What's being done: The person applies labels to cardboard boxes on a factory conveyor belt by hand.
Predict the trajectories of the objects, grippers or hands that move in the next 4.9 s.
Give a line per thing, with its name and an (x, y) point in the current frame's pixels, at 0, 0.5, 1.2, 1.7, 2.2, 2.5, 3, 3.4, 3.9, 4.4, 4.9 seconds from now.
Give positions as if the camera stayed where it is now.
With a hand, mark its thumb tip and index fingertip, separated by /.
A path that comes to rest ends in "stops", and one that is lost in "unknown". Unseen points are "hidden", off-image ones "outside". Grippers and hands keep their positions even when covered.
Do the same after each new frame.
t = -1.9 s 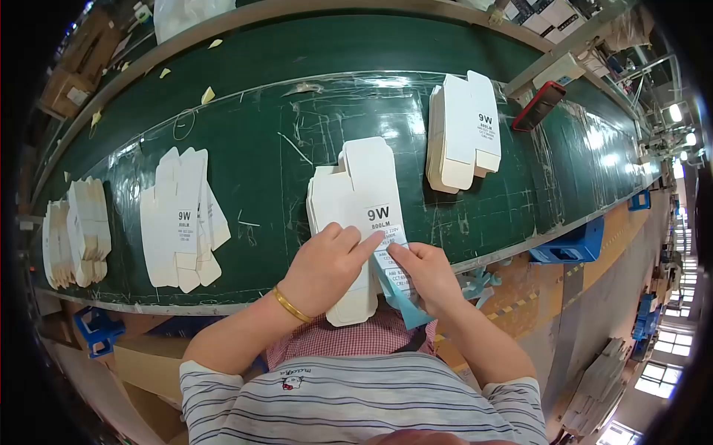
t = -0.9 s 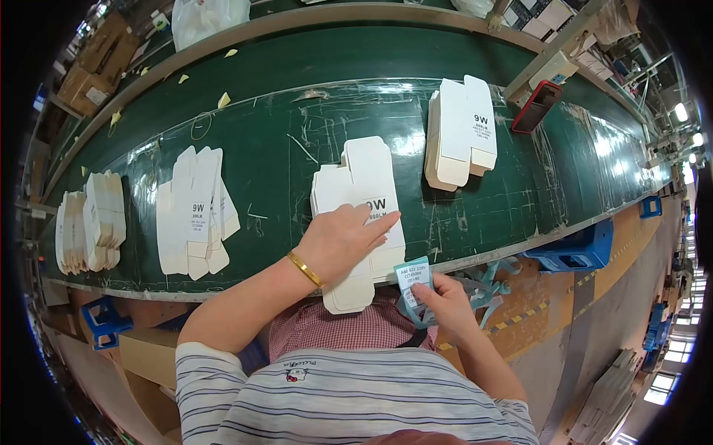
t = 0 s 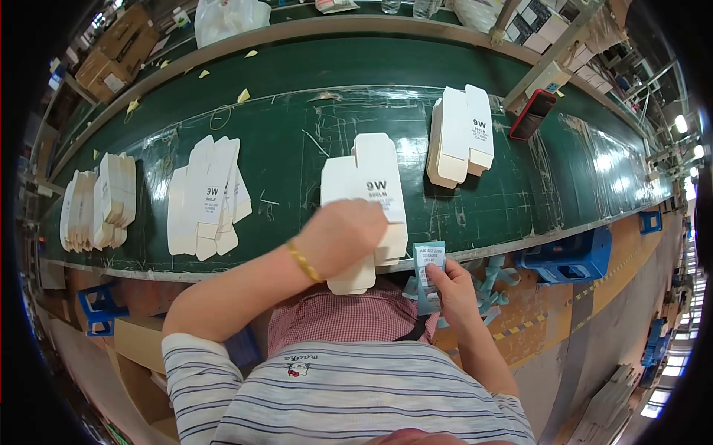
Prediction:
blue-backed label strip: (429, 270) (423, 261) (483, 247) (541, 228) (574, 240) (608, 278) (524, 279) (437, 261) (407, 258) (403, 255) (394, 253)
flat white 9W carton: (363, 206) (198, 178) (182, 173) stops
left hand: (365, 237)/(371, 227) (244, 224)/(247, 210) (452, 238)/(490, 228) (523, 227)/(561, 218) (547, 257)/(546, 238) (592, 267)/(589, 268) (516, 275)/(517, 268) (427, 258)/(430, 224) (375, 264)/(381, 227) (381, 248)/(389, 237) (370, 237)/(373, 229)
right hand: (429, 266)/(421, 263) (424, 263)/(416, 253) (490, 255)/(469, 221) (544, 230)/(547, 191) (586, 237)/(614, 208) (654, 255)/(669, 216) (546, 270)/(531, 265) (448, 285)/(449, 274) (410, 263)/(405, 251) (400, 249)/(405, 256) (393, 254)/(391, 246)

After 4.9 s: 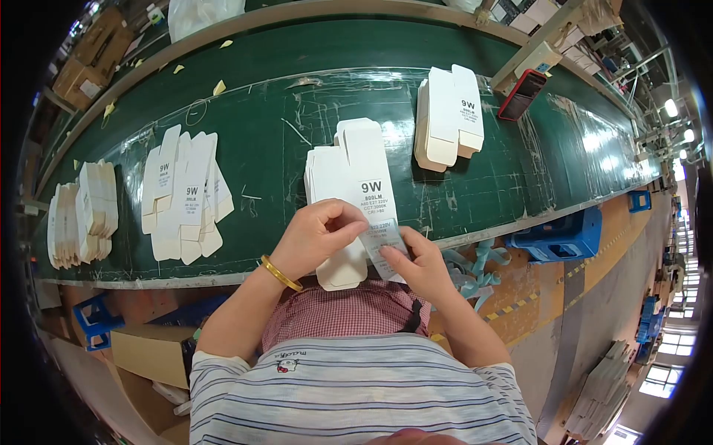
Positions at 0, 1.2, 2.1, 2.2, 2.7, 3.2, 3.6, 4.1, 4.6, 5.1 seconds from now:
blue-backed label strip: (385, 245) (384, 243) (381, 242) (380, 243) (381, 243) (383, 244) (387, 250) (397, 271) (421, 262) (400, 267)
flat white 9W carton: (352, 195) (352, 195) (352, 195) (352, 195) (352, 195) (352, 195) (352, 195) (352, 195) (350, 197) (191, 178)
left hand: (359, 230)/(361, 220) (343, 229)/(353, 215) (344, 233)/(363, 210) (345, 232)/(364, 209) (347, 227)/(367, 207) (350, 223)/(369, 204) (350, 224)/(369, 207) (353, 237)/(370, 216) (356, 230)/(369, 208) (312, 251)/(321, 231)
right hand: (385, 246)/(382, 237) (387, 221)/(375, 229) (384, 221)/(373, 230) (385, 221)/(374, 230) (384, 223)/(373, 230) (386, 231)/(375, 235) (387, 258)/(379, 258) (399, 275)/(391, 271) (423, 266)/(413, 260) (401, 273)/(392, 265)

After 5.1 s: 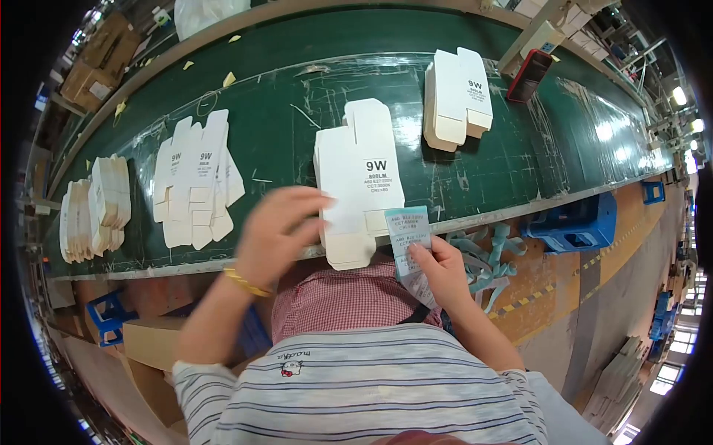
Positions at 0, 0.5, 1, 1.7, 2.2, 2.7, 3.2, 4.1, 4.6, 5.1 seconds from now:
blue-backed label strip: (410, 245) (415, 241) (400, 233) (386, 221) (386, 219) (387, 217) (387, 218) (397, 271) stops
flat white 9W carton: (360, 181) (360, 181) (360, 181) (360, 181) (360, 181) (360, 181) (360, 181) (360, 181) (360, 176) (236, 143)
left hand: (319, 225)/(327, 203) (395, 235)/(404, 218) (381, 215)/(388, 202) (348, 213)/(368, 191) (350, 210)/(367, 186) (353, 208)/(369, 185) (354, 208)/(368, 185) (357, 211)/(374, 198) (374, 216)/(374, 205) (209, 183)/(207, 165)
right hand: (411, 250)/(403, 243) (413, 240)/(412, 233) (402, 229)/(398, 229) (390, 203)/(380, 211) (388, 201)/(378, 211) (387, 201)/(377, 211) (386, 199)/(378, 209) (399, 272)/(393, 274) (399, 270)/(392, 275) (399, 266)/(391, 266)

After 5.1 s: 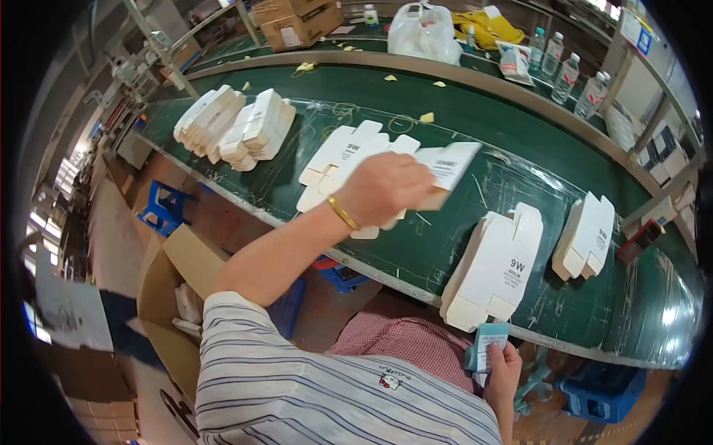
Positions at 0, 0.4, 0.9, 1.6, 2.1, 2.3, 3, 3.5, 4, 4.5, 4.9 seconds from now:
blue-backed label strip: (489, 347) (494, 327) (490, 334) (504, 328) (507, 309) (500, 317) (506, 305) (509, 302) (513, 299) (504, 308) (485, 345)
flat white 9W carton: (429, 178) (352, 164) stops
left hand: (420, 198)/(430, 184) (470, 332)/(490, 309) (479, 341)/(491, 330) (503, 311)/(509, 303) (505, 290)/(515, 283) (502, 269)/(514, 255) (486, 281)/(509, 275) (489, 281)/(511, 274) (490, 281)/(511, 273) (491, 282)/(512, 277) (489, 286)/(508, 283)
right hand: (493, 345)/(486, 342) (495, 336)/(494, 332) (492, 337)/(498, 315) (511, 320)/(510, 328) (508, 312)/(505, 315) (508, 312)/(500, 314) (513, 298)/(501, 300) (514, 296)/(502, 299) unknown

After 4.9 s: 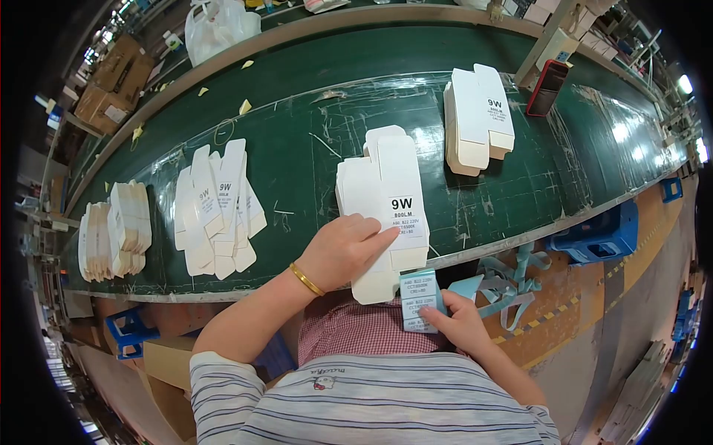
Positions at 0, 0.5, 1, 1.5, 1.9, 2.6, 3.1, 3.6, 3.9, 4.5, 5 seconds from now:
blue-backed label strip: (419, 300) (432, 296) (429, 290) (422, 294) (426, 281) (413, 265) (412, 261) (413, 259) (413, 259) (412, 262) (417, 300)
flat white 9W carton: (382, 209) (387, 204) (241, 186) (209, 211) stops
left hand: (377, 246)/(395, 232) (403, 252)/(406, 239) (231, 231)/(227, 225) (403, 295)/(411, 275) (405, 271)/(414, 254) (378, 227)/(385, 209) (371, 246)/(387, 228) (373, 242)/(389, 225) (373, 243)/(390, 223) (375, 239)/(394, 222) (381, 248)/(399, 234)
right hand: (422, 312)/(421, 304) (434, 306)/(430, 298) (432, 301)/(427, 291) (430, 304)/(432, 281) (426, 276)/(422, 269) (418, 252)/(407, 257) (417, 249)/(406, 262) (417, 247)/(406, 259) (417, 246)/(405, 258) (413, 259)/(407, 264) (422, 310)/(420, 306)

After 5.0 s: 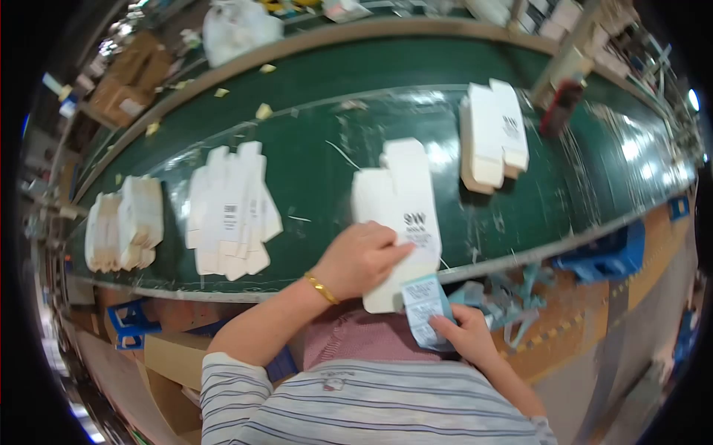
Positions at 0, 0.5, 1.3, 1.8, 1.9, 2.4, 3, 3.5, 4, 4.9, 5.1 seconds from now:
blue-backed label strip: (427, 311) (428, 323) (437, 307) (447, 322) (444, 318) (439, 283) (432, 277) (429, 262) stops
flat white 9W carton: (398, 220) (401, 214) (213, 208) stops
left hand: (395, 259)/(413, 246) (416, 265)/(415, 255) (351, 306)/(356, 277) (421, 308)/(432, 289) (420, 302)/(428, 283) (422, 279)/(427, 263) (391, 246)/(401, 224) stops
right hand: (431, 321)/(428, 318) (430, 319)/(433, 331) (440, 303)/(450, 311) (445, 301)/(449, 300) (445, 294)/(451, 296) (441, 277)/(441, 273) (434, 268)/(427, 273) (430, 247)/(421, 256) stops

